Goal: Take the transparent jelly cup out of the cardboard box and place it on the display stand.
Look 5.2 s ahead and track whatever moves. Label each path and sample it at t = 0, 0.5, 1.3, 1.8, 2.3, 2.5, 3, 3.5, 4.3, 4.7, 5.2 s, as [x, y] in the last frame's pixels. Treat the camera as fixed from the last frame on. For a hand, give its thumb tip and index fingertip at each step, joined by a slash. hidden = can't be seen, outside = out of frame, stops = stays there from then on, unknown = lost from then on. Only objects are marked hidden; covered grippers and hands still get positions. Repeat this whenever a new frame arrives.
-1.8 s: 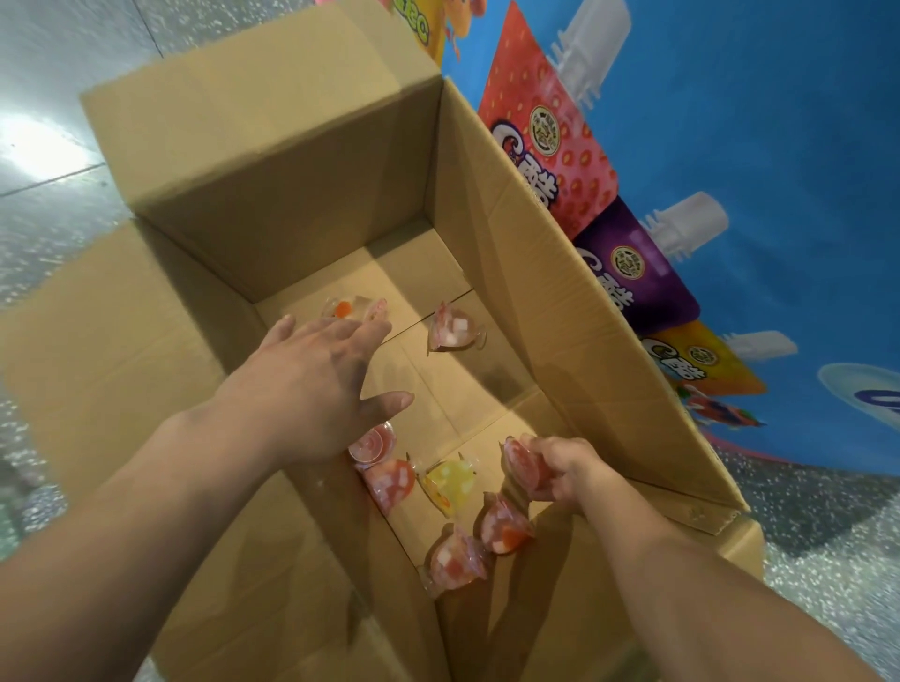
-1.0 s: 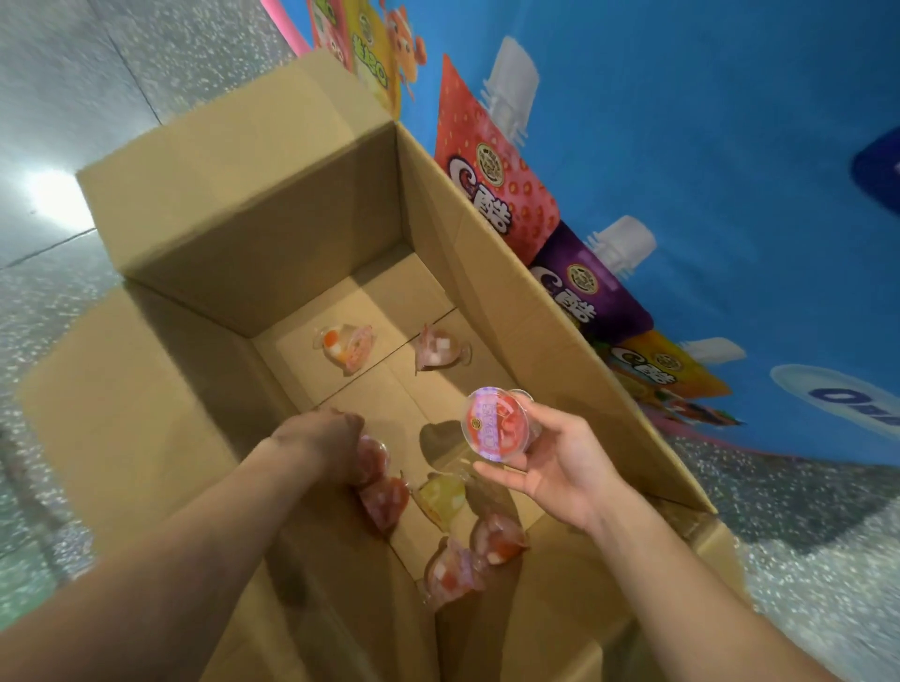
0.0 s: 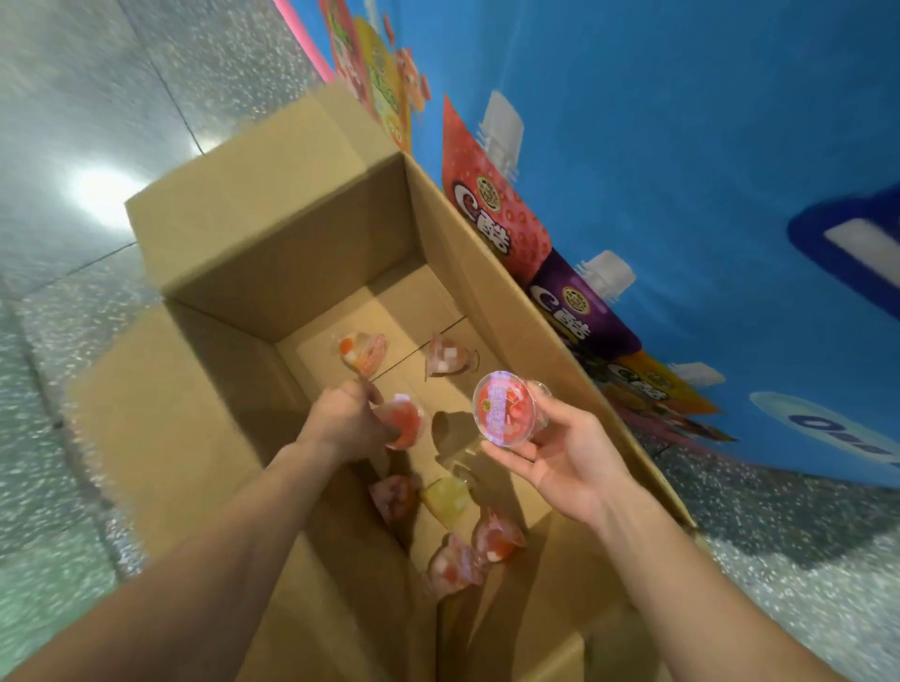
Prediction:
red jelly cup with purple-striped lid: [508, 409] [730, 463] hidden hidden hidden hidden hidden hidden hidden hidden hidden
red transparent jelly cup: [398, 420] [237, 441] hidden hidden hidden hidden hidden hidden hidden hidden hidden
left hand: [400, 418]/[378, 404] [243, 449]/[217, 382] unknown
right hand: [526, 394]/[510, 389] outside/[755, 391] unknown

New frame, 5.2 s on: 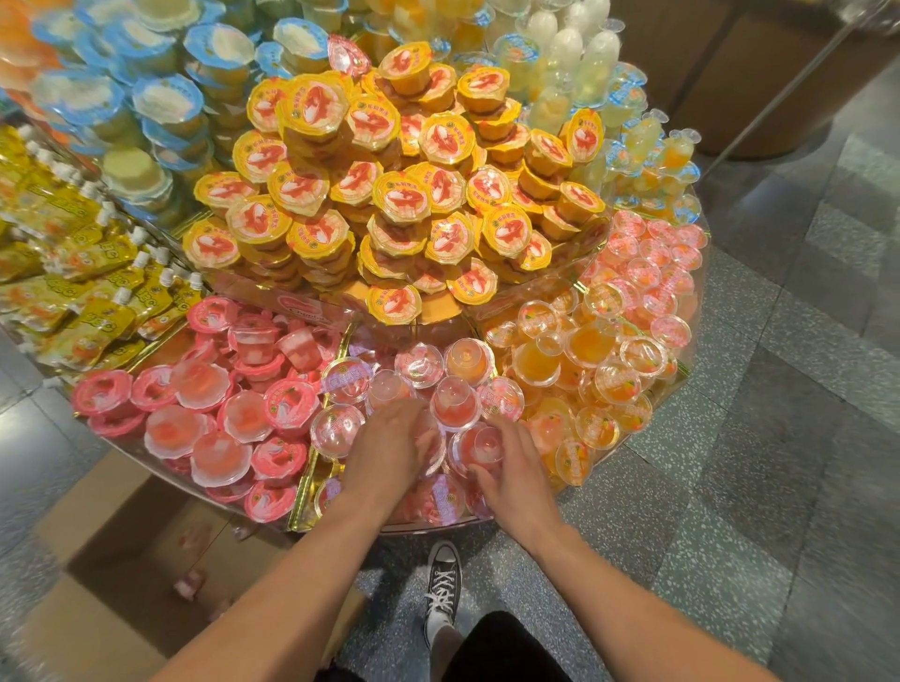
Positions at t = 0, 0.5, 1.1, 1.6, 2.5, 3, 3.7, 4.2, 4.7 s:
red jelly cup with purple-striped lid: [480, 447] [480, 447] [476, 455] [429, 498] stops
red transparent jelly cup: [426, 446] [424, 446] [411, 453] [297, 536] stops
left hand: [433, 433]/[427, 407] [438, 445]/[424, 404] [426, 468]/[405, 403] [294, 559]/[289, 447] outside outside outside [129, 566]/[125, 528] [185, 545]/[182, 512]
right hand: [473, 465]/[489, 415] [468, 463]/[494, 409] [456, 495]/[503, 414] [341, 580]/[412, 454] outside/[34, 642] outside outside/[23, 580] [149, 565]/[181, 529] [202, 544]/[220, 517]

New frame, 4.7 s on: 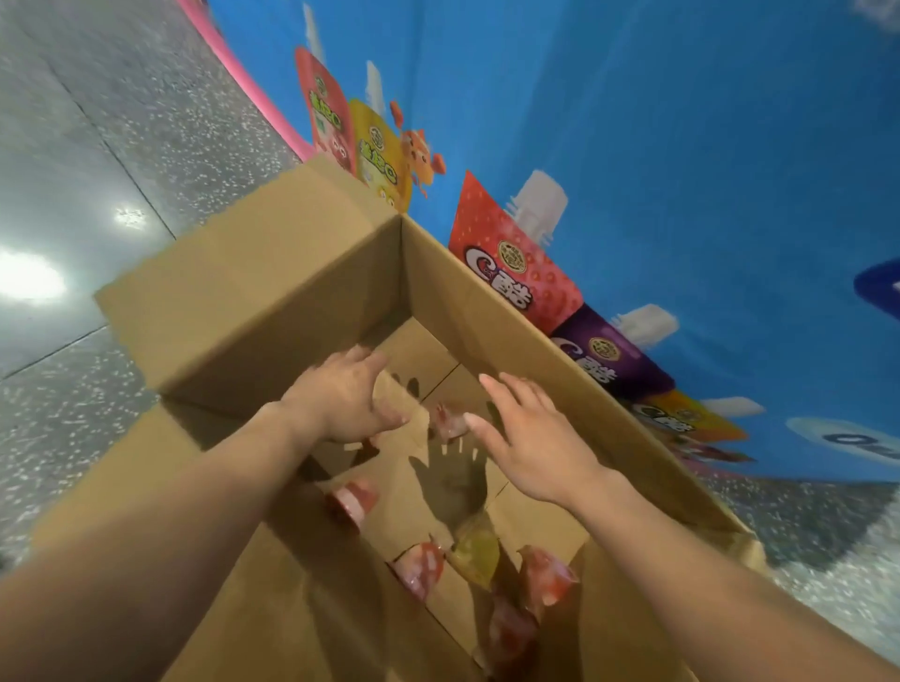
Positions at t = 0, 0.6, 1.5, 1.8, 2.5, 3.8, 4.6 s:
transparent jelly cup with orange and white fruit: hidden [372, 417] [370, 420] [373, 415] [412, 364] hidden hidden
transparent jelly cup with white cubes: [449, 422] [446, 419] [447, 425] [464, 424] [713, 427] hidden hidden
left hand: [405, 413]/[390, 349] [378, 448]/[384, 382] [371, 443]/[377, 394] [373, 437]/[380, 401] [428, 491]/[429, 346] unknown
right hand: [468, 414]/[482, 371] [466, 392]/[484, 397] [452, 419]/[465, 424] [462, 414]/[476, 418] [750, 406]/[643, 407] unknown

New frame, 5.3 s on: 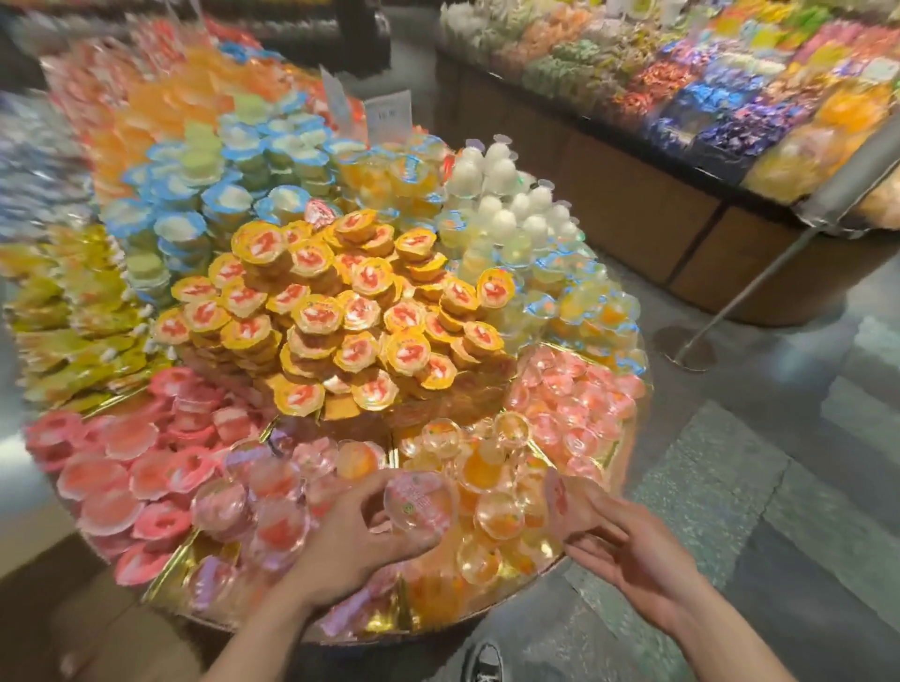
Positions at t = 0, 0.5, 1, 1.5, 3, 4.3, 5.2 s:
transparent jelly cup with orange and white fruit: [420, 502] [461, 491] [465, 504] [474, 519] [478, 500] [513, 500] [502, 510]
transparent jelly cup with white cubes: [570, 503] [600, 457] [558, 477] [543, 476] [552, 467] stops
left hand: [436, 542]/[423, 482] [495, 524]/[457, 462] [506, 529]/[462, 474] [519, 538]/[468, 494] [518, 521]/[475, 473] [477, 503]/[437, 466] [461, 525]/[429, 491]
right hand: [584, 498]/[573, 498] [596, 456]/[609, 446] [560, 491]/[558, 450] [538, 491]/[536, 455] [546, 469]/[546, 431] [516, 499]/[517, 455] [499, 521]/[503, 475]

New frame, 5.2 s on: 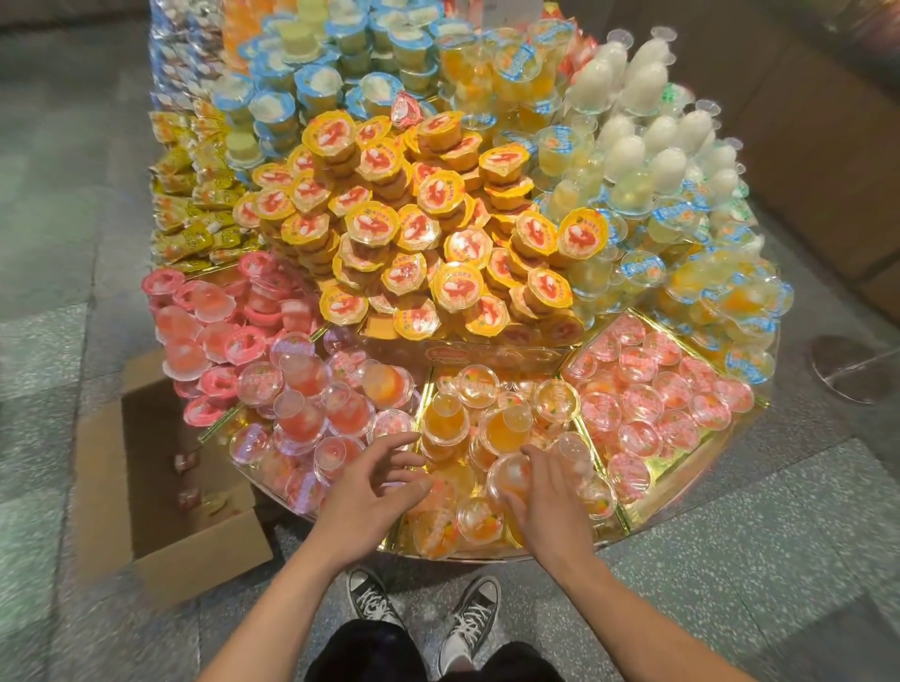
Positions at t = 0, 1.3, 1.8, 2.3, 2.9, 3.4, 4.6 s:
orange jelly cup: [506, 427] [506, 427] [506, 427] [506, 427] [506, 427] [506, 427] [578, 431]
left hand: [431, 484]/[420, 436] [450, 491]/[441, 443] [461, 497]/[450, 447] [496, 492]/[495, 454] [511, 451]/[506, 427] [546, 406]/[523, 397] [508, 423]/[506, 429]
right hand: [501, 490]/[523, 446] [505, 490]/[520, 449] [497, 487]/[515, 446] [500, 492]/[523, 447] [557, 477]/[572, 412] [620, 410]/[625, 424] [592, 427]/[594, 438]

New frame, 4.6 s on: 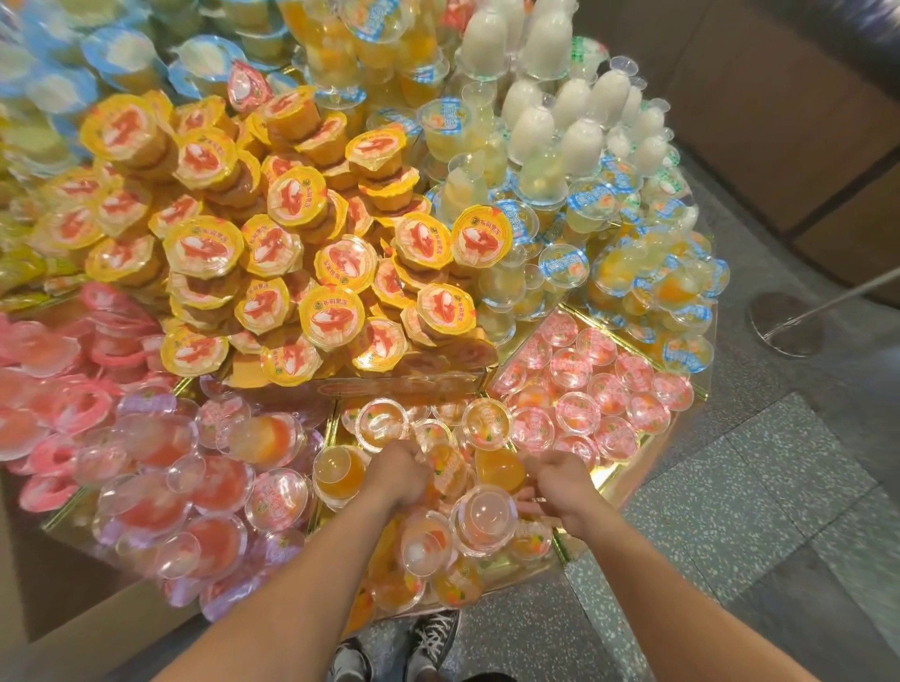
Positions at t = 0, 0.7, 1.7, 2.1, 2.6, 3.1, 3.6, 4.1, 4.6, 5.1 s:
orange jelly cup: [499, 468] [523, 465] [482, 419] [482, 421] [481, 432] hidden hidden hidden hidden hidden
left hand: [423, 463]/[418, 475] [417, 469]/[414, 478] [423, 463]/[391, 457] [424, 459]/[394, 451] [413, 461]/[377, 449] [239, 534]/[194, 451] outside outside outside outside
right hand: [519, 457]/[523, 466] [544, 454]/[553, 448] [481, 416]/[492, 385] [480, 422]/[504, 380] [479, 405]/[508, 360] [308, 492]/[355, 360] outside outside outside outside

